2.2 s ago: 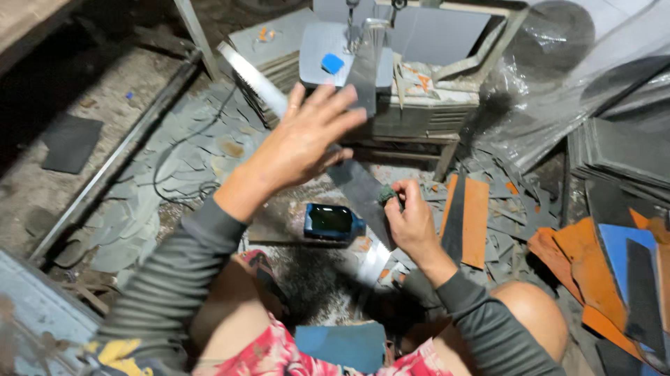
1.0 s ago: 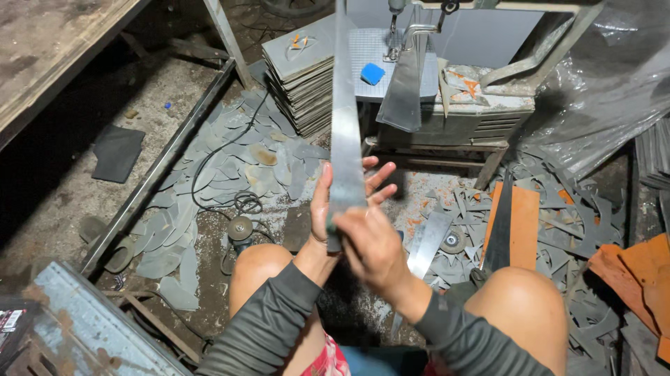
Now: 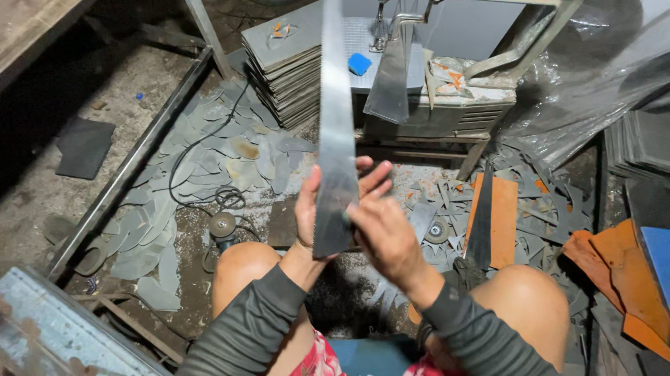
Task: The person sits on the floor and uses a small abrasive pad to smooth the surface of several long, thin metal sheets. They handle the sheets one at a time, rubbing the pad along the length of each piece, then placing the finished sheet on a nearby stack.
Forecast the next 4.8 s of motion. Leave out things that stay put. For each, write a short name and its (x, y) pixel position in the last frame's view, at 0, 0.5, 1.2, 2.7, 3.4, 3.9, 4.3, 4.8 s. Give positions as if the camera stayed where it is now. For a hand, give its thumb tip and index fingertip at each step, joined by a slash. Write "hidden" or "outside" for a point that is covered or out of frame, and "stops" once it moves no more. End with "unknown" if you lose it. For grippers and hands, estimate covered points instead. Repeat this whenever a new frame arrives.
green abrasive pad: (348, 216) (414, 157) (462, 150) (495, 169) (384, 223) (361, 255) (381, 207) (368, 264)
long tapered steel saw blade: (336, 141) (398, 174) (429, 210) (385, 161) (364, 157) (377, 147) (392, 163) (344, 157)
left hand: (312, 164)/(366, 158) (366, 199)/(399, 188) (406, 243)/(427, 217) (368, 212)/(375, 191) (362, 171)/(403, 177) (359, 173)/(407, 187) (359, 182)/(410, 196) (315, 162)/(376, 163)
right hand: (358, 225)/(352, 207) (415, 176)/(415, 159) (470, 161)/(473, 147) (506, 178)/(512, 171) (394, 231)/(388, 211) (378, 265)/(367, 241) (390, 220)/(389, 199) (384, 279)/(374, 255)

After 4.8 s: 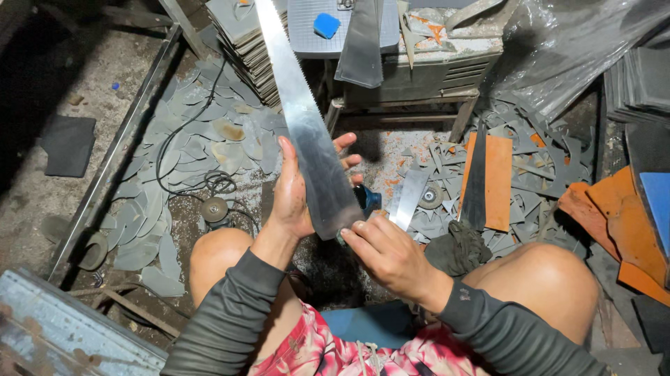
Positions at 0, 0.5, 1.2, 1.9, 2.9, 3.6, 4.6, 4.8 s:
green abrasive pad: (341, 238) (364, 173) (419, 149) hidden hidden (367, 220) (613, 124) (662, 105)
long tapered steel saw blade: (308, 131) (346, 143) (392, 156) (450, 190) (457, 172) (435, 169) (508, 182) (533, 164)
left hand: (277, 138)/(343, 133) (319, 150)/(376, 166) (348, 175)/(393, 191) (364, 208)/(395, 239) (380, 224)/(392, 200) (372, 180)/(404, 208) (429, 236)/(433, 208) (474, 219)/(458, 191)
right hand: (359, 252)/(346, 229) (373, 192)/(368, 172) (422, 164)/(417, 144) (435, 175)/(424, 156) (497, 161)/(496, 145) (382, 237)/(373, 211) (654, 118)/(659, 110) (669, 112)/outside

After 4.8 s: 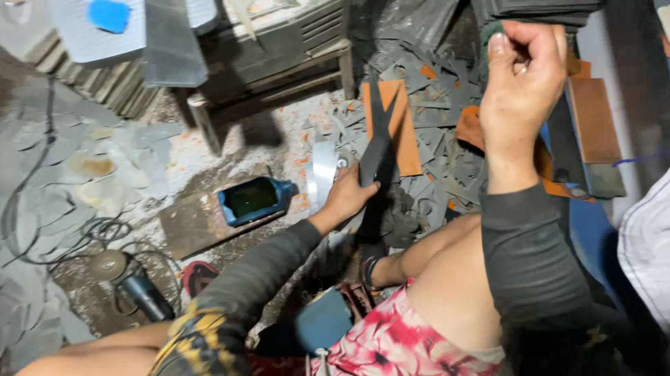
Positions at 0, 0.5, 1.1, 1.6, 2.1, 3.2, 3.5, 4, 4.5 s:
green abrasive pad: (490, 33) (490, 46) (469, 53) (444, 51) (436, 55) (456, 59) (458, 56) (450, 55) (437, 47)
long tapered steel saw blade: (378, 144) (383, 91) (378, 95) (351, 126) (351, 126) (368, 120) (367, 128) (364, 127) (369, 118)
dark gray rag: (399, 221) (399, 221) (399, 221) (389, 208) (406, 210) (405, 217) stops
left hand: (377, 185)/(355, 159) (400, 142)/(368, 126) (394, 161)/(371, 140) (385, 213)/(376, 214) (410, 212)/(402, 216) (381, 174)/(385, 174) (385, 180)/(387, 192) (372, 173)/(377, 175) (381, 164)/(386, 164)
right hand: (498, 39)/(506, 36) (497, 51)/(503, 46) (480, 65)/(483, 53) (457, 68)/(458, 51) (447, 65)/(451, 57) (462, 57)/(467, 56) (469, 60)/(471, 54) (459, 59)/(463, 48) (448, 57)/(449, 47)

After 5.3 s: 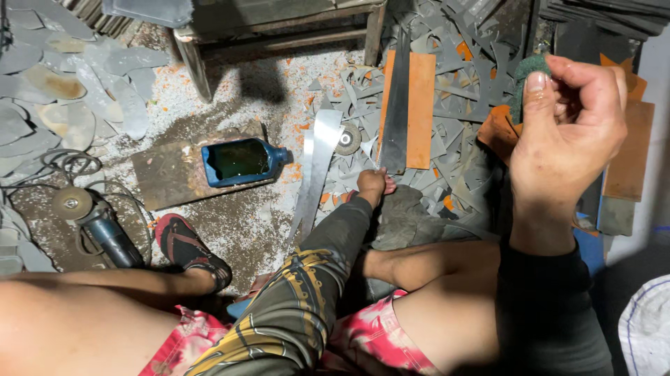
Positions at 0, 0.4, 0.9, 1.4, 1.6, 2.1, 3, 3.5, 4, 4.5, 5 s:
green abrasive pad: (529, 75) (528, 71) (469, 71) (446, 70) (446, 74) (438, 72) (433, 82) (443, 89) (345, 110) (234, 170) (227, 159)
long tapered steel saw blade: (319, 162) (319, 162) (315, 154) (318, 158) (322, 160) (325, 156) (333, 163) (337, 165) (225, 193) outside outside
left hand: (387, 162)/(390, 174) (338, 168)/(322, 168) (324, 179)/(299, 170) (324, 180)/(301, 170) (327, 182)/(307, 171) (320, 167)/(312, 160) (325, 152)/(323, 156) (325, 152)/(323, 155) (197, 166)/(201, 162) outside outside
right hand: (533, 80)/(543, 75) (525, 80)/(533, 65) (478, 96)/(489, 73) (459, 101)/(465, 84) (455, 100)/(462, 83) (449, 95)/(455, 80) (442, 89)/(453, 84) (451, 95)/(462, 89) (350, 117)/(353, 100) (233, 170)/(232, 164) (224, 161)/(229, 155)

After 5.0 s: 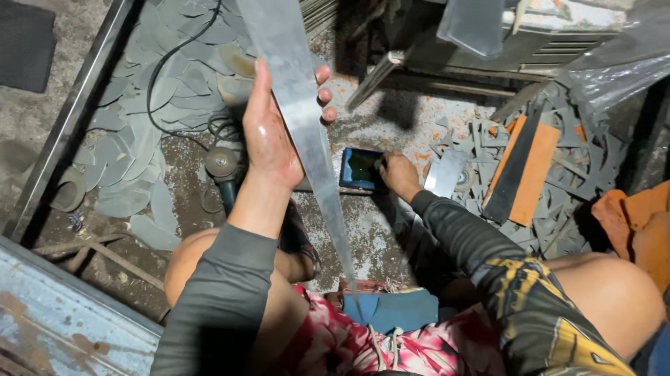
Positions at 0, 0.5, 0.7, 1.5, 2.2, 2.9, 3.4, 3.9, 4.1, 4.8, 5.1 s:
green abrasive pad: (380, 164) (439, 182) (410, 237) (429, 212) (446, 190) (469, 184) (493, 159) (392, 285) (439, 202) (380, 335) (402, 340)
long tapered steel saw blade: (298, 104) (361, 193) (386, 207) (412, 216) (417, 236) (428, 221) (429, 229) (414, 204) (423, 219) (369, 168) (360, 173)
left hand: (251, 66)/(302, 57) (334, 139)/(380, 141) (374, 157)/(419, 146) (415, 169)/(455, 167) (424, 187)/(466, 190) (438, 212)/(458, 180) (437, 198)/(463, 182) (418, 169)/(454, 154) (432, 178)/(471, 168) (354, 128)/(384, 104) (347, 126)/(376, 101)
right hand: (378, 165)/(383, 161) (439, 193)/(440, 174) (418, 239)/(420, 222) (430, 227)/(430, 212) (451, 204)/(454, 190) (477, 191)/(483, 180) (493, 169)/(500, 160) (409, 288)/(399, 269) (438, 222)/(436, 205) (396, 367)/(380, 345) (429, 357)/(415, 341)

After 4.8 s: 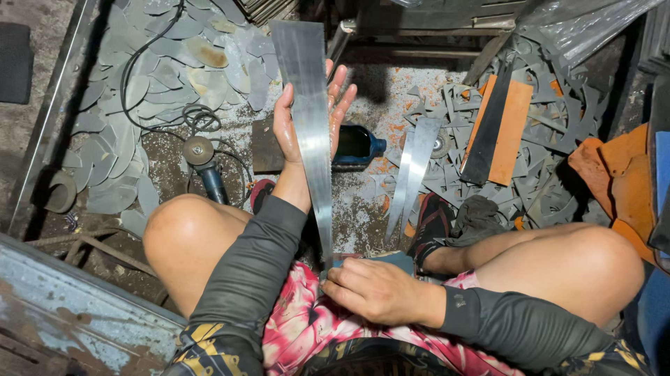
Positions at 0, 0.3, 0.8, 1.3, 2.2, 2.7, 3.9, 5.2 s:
green abrasive pad: (326, 276) (336, 272) (336, 288) (416, 177) (408, 161) (443, 138) (404, 207) (483, 136)
long tapered steel saw blade: (312, 125) (304, 132) (308, 119) (342, 127) (360, 144) (422, 123) (451, 121) (456, 145)
left hand: (288, 86)/(317, 61) (282, 85)/(310, 59) (281, 76)/(305, 49) (326, 89)/(324, 78) (359, 157)/(370, 184) (389, 162)/(431, 191) (409, 132)/(469, 145) (411, 165)/(451, 173)
right hand: (343, 304)/(325, 284) (364, 286)/(346, 270) (359, 305)/(338, 289) (422, 184)/(424, 171) (411, 168)/(409, 156) (441, 147)/(432, 139) (414, 215)/(414, 198) (481, 156)/(484, 141)

